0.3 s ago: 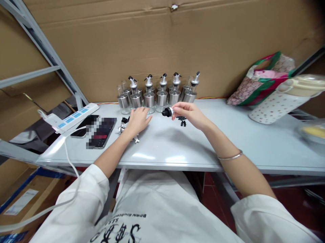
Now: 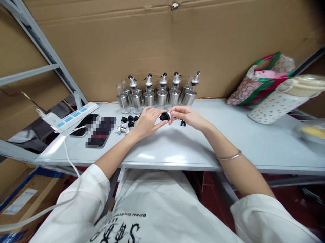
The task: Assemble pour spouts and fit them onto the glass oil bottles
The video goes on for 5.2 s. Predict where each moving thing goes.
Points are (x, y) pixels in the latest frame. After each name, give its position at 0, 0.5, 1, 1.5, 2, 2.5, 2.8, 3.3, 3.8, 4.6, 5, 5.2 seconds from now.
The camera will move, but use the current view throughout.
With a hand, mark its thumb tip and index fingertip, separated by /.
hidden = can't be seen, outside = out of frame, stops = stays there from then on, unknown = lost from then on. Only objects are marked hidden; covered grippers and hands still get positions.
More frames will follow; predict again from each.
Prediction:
left hand: (166, 121)/(166, 113) (165, 127)/(163, 119) (167, 128)/(165, 119) (163, 125)/(165, 119) (164, 127)/(165, 120) (164, 128)/(165, 120) (163, 128)/(165, 119) (163, 128)/(165, 121) (162, 128)/(164, 123) (159, 123)/(162, 113) (164, 124)/(165, 115) (166, 123)/(165, 115)
right hand: (169, 114)/(169, 116) (166, 126)/(161, 120) (167, 127)/(162, 121) (168, 127)/(162, 120) (169, 127)/(163, 123) (171, 128)/(163, 124) (170, 127)/(164, 124) (171, 127)/(166, 123) (171, 127)/(168, 124) (166, 123)/(164, 118) (167, 124)/(169, 117) (167, 123)/(170, 116)

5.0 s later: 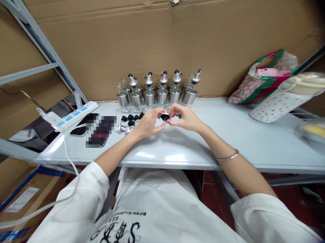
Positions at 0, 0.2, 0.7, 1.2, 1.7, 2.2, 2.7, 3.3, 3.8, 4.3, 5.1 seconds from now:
silver pour spout with black stopper: (165, 116) (166, 115) (165, 119) (167, 122) (167, 123) (166, 121) (165, 119) (164, 121) (164, 122) (164, 124) (163, 125)
small black spout lever cap: hidden hidden hidden hidden (186, 115) (185, 115) (183, 112) (172, 120) (171, 121) (169, 123) (167, 123)
left hand: (164, 123)/(165, 113) (166, 122)/(165, 114) (169, 127)/(168, 116) (169, 130)/(170, 122) (165, 127)/(169, 124) (162, 127)/(168, 126) (160, 123)/(168, 123) (166, 127)/(164, 120) (170, 130)/(167, 120) (169, 129)/(166, 116) (171, 132)/(164, 126)
right hand: (167, 122)/(169, 116) (168, 122)/(170, 115) (167, 123)/(169, 118) (177, 110)/(173, 111) (190, 113)/(189, 115) (189, 115)/(188, 117) (182, 112)/(188, 111) (169, 119)/(174, 118) (168, 118)/(174, 119) (166, 120)/(172, 121) (167, 120)/(171, 121)

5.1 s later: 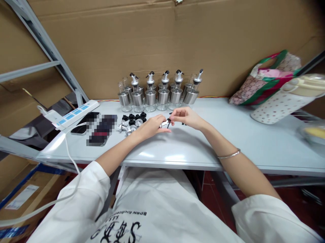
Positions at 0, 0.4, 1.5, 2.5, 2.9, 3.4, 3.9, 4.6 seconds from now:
right hand: (168, 120)/(172, 121) (170, 126)/(172, 121) (170, 129)/(173, 123) (168, 127)/(173, 122) (169, 127)/(173, 122) (167, 124)/(172, 122) (167, 122)/(171, 122) (169, 124)/(168, 121)

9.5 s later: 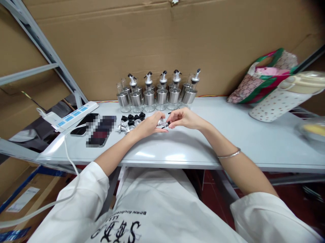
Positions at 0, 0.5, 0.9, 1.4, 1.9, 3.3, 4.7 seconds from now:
left hand: (168, 132)/(163, 121) (168, 126)/(161, 119) (168, 127)/(162, 119) (167, 130)/(162, 123) (169, 129)/(163, 122) (169, 132)/(164, 124) (166, 115)/(163, 131)
right hand: (168, 129)/(168, 124) (169, 126)/(172, 121) (169, 128)/(172, 123) (169, 131)/(173, 124) (171, 124)/(171, 125) (174, 128)/(174, 128) (170, 122)/(174, 121)

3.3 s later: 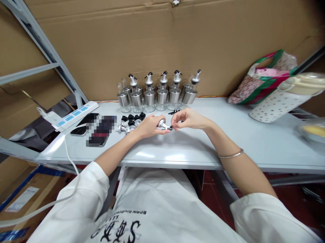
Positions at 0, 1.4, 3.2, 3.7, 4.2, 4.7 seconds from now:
silver pour spout with black stopper: (162, 124) (164, 124) (170, 112) (184, 103) (185, 103) (186, 101)
small black spout lever cap: (170, 128) (169, 119) hidden hidden hidden hidden
glass oil bottle with steel sleeve: (123, 100) (123, 100) (123, 99) (122, 92) (160, 122) (167, 130)
left hand: (170, 132)/(164, 125) (166, 115)/(163, 131) (129, 102)/(113, 88) (132, 98)/(118, 86) (168, 124)/(158, 112) (176, 132)/(169, 118)
right hand: (174, 128)/(174, 129) (170, 122)/(174, 122) (174, 105)/(175, 110) (191, 92)/(193, 101) (191, 92)/(191, 99) (192, 89)/(194, 98)

